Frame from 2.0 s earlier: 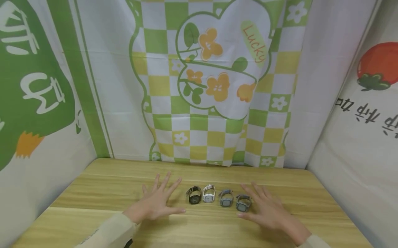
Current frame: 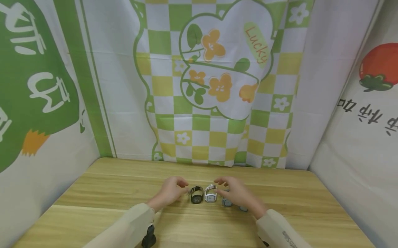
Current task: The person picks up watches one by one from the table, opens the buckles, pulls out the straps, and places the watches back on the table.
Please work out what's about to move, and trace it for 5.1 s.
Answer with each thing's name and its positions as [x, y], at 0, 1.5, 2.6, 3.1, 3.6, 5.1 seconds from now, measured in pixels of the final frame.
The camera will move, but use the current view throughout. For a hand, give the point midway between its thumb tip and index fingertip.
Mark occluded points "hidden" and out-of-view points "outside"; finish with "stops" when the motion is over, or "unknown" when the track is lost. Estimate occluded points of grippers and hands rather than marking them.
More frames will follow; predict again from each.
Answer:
left hand: [184, 186] [187, 186] [189, 184] [189, 185] [191, 186] [193, 185]
right hand: [209, 185] [196, 185] [195, 184] [195, 184] [194, 183] [200, 183]

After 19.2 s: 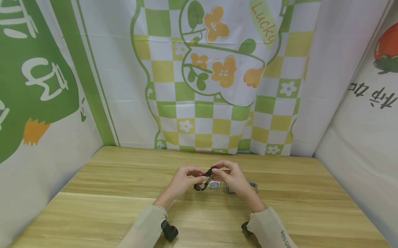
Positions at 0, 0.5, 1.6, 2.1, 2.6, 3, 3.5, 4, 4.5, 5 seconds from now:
right hand: [207, 168] [208, 165] [210, 160] stops

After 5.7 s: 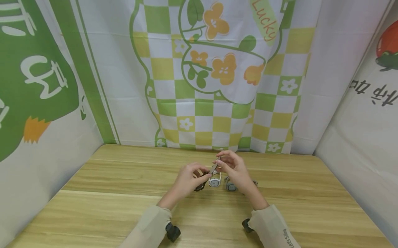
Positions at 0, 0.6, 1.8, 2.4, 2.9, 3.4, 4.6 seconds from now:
black wristwatch: [204, 180] [203, 177] [204, 178] [205, 176] [203, 172] [204, 170] [210, 172]
left hand: [206, 172] [205, 170] [206, 166] [203, 163] [199, 159] [198, 158] [200, 163]
right hand: [211, 158] [209, 159] [208, 158] [208, 160] [204, 167] stops

